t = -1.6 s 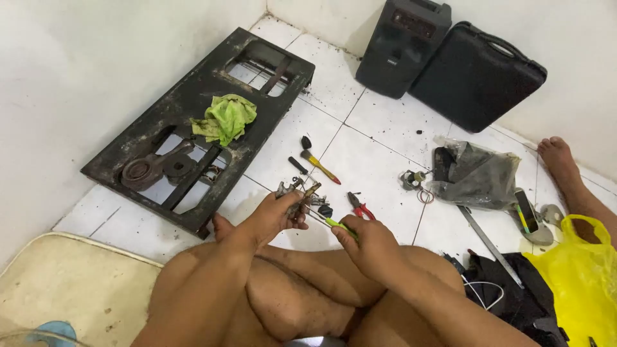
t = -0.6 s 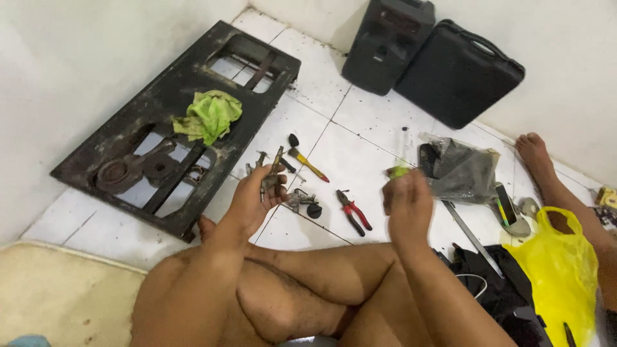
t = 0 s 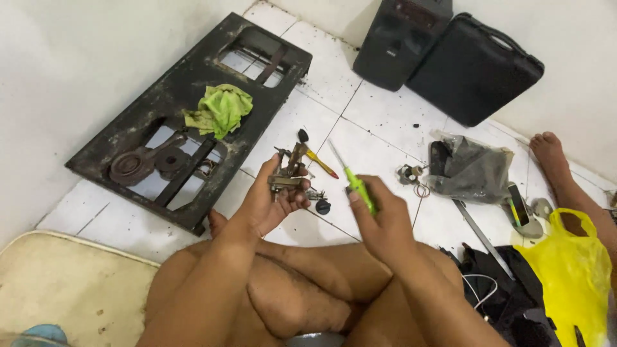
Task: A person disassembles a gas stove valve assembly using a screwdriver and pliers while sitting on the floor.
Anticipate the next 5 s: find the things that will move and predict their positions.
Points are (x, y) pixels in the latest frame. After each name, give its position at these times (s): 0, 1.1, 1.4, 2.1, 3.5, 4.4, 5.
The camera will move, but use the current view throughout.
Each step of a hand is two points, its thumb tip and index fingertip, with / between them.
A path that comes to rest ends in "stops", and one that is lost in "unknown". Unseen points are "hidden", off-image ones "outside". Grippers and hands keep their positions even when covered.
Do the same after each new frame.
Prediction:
gas valve assembly with brass igniter tube: (287, 176) (288, 176) (290, 178) (294, 181) (302, 189) (301, 190) (306, 195)
green screwdriver: (355, 183) (338, 209) (334, 211) (345, 215) (343, 221) (346, 223) (358, 242)
left hand: (276, 154)/(304, 171) (269, 150)/(302, 172) (278, 153)/(304, 174) (291, 168)/(302, 177) (307, 180)/(308, 195) (307, 174)/(308, 199) (314, 188)/(312, 207)
right hand: (350, 197)/(347, 180) (339, 217)/(335, 207) (338, 217)/(332, 211) (345, 227)/(343, 207) (350, 224)/(339, 233) (344, 232)/(346, 219) (352, 225)/(348, 253)

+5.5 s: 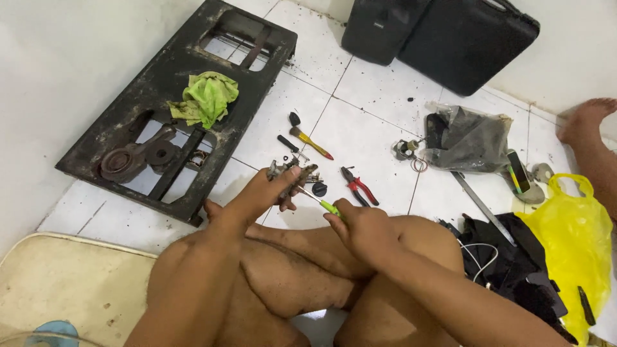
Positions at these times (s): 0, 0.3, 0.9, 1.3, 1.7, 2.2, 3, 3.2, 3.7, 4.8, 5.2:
gas valve assembly with brass igniter tube: (292, 177) (281, 179) (258, 178) (257, 172) (259, 170) (265, 167) (269, 168) (275, 169) (275, 169) (264, 176) (267, 181)
green screwdriver: (328, 206) (328, 191) (343, 182) (332, 184) stops
left hand: (297, 168)/(296, 188) (277, 155)/(298, 176) (267, 181)/(246, 185) (258, 180)/(242, 172) (259, 165)/(241, 157) (272, 169)/(260, 160) (272, 174)/(262, 160) (283, 175)/(276, 158) (287, 174)/(279, 158) (267, 188)/(257, 176) (268, 190)/(252, 178)
right hand: (332, 218)/(339, 211) (329, 202)/(336, 193) (340, 196)/(342, 189) (337, 201)/(335, 181) (338, 172)/(339, 166) (324, 178)/(324, 173) (369, 149)/(368, 134) (450, 170)/(446, 160) (496, 264)/(518, 270) (330, 184)/(330, 179) (325, 198)/(330, 197)

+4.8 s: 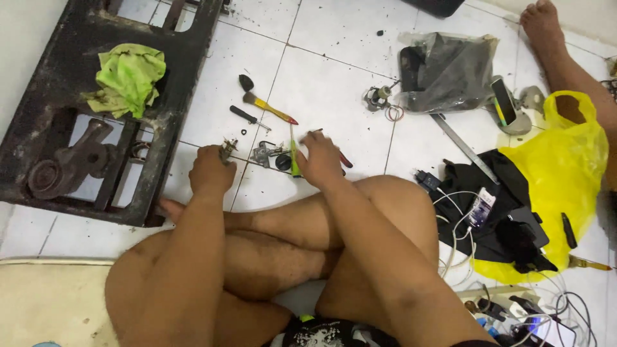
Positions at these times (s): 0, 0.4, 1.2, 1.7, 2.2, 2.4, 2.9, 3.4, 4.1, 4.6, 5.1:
gas valve assembly with brass igniter tube: (227, 151) (230, 157) (227, 153) (222, 139) (216, 127) (227, 128) (226, 123) (227, 125) (184, 145) outside outside
green screwdriver: (294, 156) (294, 156) (294, 155) (293, 152) (288, 153) (293, 150) (292, 127) (271, 152) (296, 149) (272, 156) (263, 168)
left hand: (232, 164)/(219, 152) (232, 167)/(213, 155) (237, 164)/(216, 155) (240, 148)/(210, 133) (247, 137)/(214, 123) (246, 137)/(218, 116) (249, 133)/(214, 109) (250, 135)/(219, 112) (196, 125)/(182, 137) outside outside
right hand: (299, 152)/(299, 145) (298, 165)/(305, 162) (298, 167)/(301, 162) (296, 171)/(302, 163) (291, 169)/(304, 161) (297, 161)/(305, 159) (304, 147)/(301, 135) (287, 175)/(293, 170) (297, 160)/(300, 157) (278, 163)/(279, 157) (273, 169)/(271, 161)

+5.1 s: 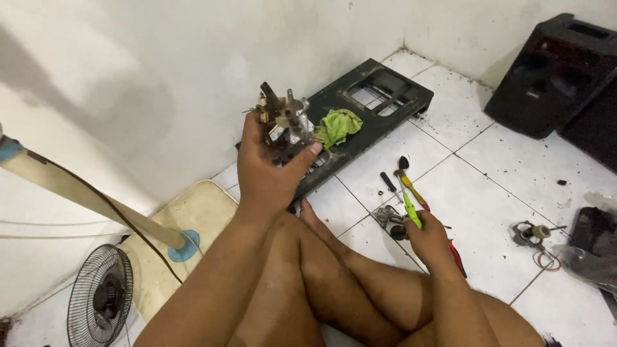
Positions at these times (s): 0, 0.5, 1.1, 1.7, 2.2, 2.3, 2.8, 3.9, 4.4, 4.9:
gas valve assembly with brass igniter tube: (285, 123) (300, 117) (342, 143) (344, 133) stops
green screwdriver: (410, 207) (414, 207) (427, 214) (446, 210) (452, 205) (452, 205) (456, 206) (466, 200) (427, 226) (398, 260)
silver gas valve: (388, 217) (388, 217) (388, 217) (397, 223) (376, 128) (362, 137) stops
left hand: (324, 146)/(284, 106) (328, 144)/(300, 112) (344, 147)/(331, 134) (385, 221)/(390, 218) (369, 140)/(368, 135) (357, 129)/(356, 123) (370, 160)/(369, 159) (385, 157)/(386, 145) (379, 146)/(378, 134) (340, 133)/(334, 130)
right hand: (408, 224)/(408, 221) (408, 221)/(409, 219) (422, 219)/(420, 219) (441, 213)/(437, 212) (447, 208)/(443, 207) (448, 208)/(445, 207) (453, 209)/(450, 207) (463, 205)/(459, 202) (434, 229)/(435, 229) (428, 241)/(433, 238)

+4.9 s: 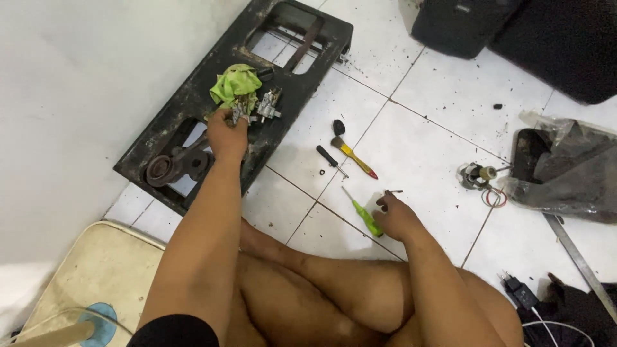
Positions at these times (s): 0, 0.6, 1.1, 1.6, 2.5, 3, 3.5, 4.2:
gas valve assembly with brass igniter tube: (242, 109) (188, 152) (286, 188) (290, 181) (355, 235) (319, 222) (289, 209) (297, 216)
red-handled pliers: hidden (404, 220) (390, 215) (356, 255) (398, 232) (375, 223) (335, 291) (332, 289)
left hand: (239, 116)/(230, 113) (160, 149)/(190, 135) (265, 181)/(282, 182) (276, 193)/(294, 193) (332, 268)/(326, 214) (327, 258)/(340, 201) (259, 208)/(310, 196) (266, 214)/(321, 206)
right hand: (377, 213)/(381, 205) (399, 231)/(419, 223) (391, 221)/(400, 215) (357, 261)/(355, 249) (382, 226)/(391, 233) (382, 227)/(372, 225) (336, 305)/(328, 298) (329, 299)/(324, 295)

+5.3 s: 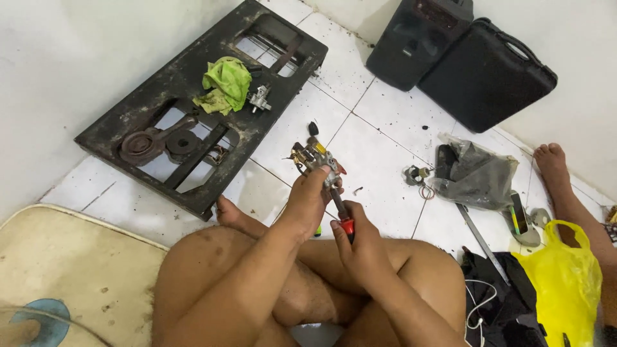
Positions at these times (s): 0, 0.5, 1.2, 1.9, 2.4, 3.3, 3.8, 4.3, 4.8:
left hand: (323, 170)/(338, 170) (324, 165)/(328, 167) (320, 168)/(336, 162) (322, 170)/(339, 162) (313, 165)/(330, 156) (315, 166)/(336, 158) stops
right hand: (334, 226)/(341, 207) (330, 219)/(339, 201) (332, 229)/(326, 226) (338, 230)/(327, 220) (336, 231)/(327, 226) (334, 230)/(323, 224) (333, 230)/(325, 227) (336, 229)/(325, 221) (334, 229)/(324, 222)

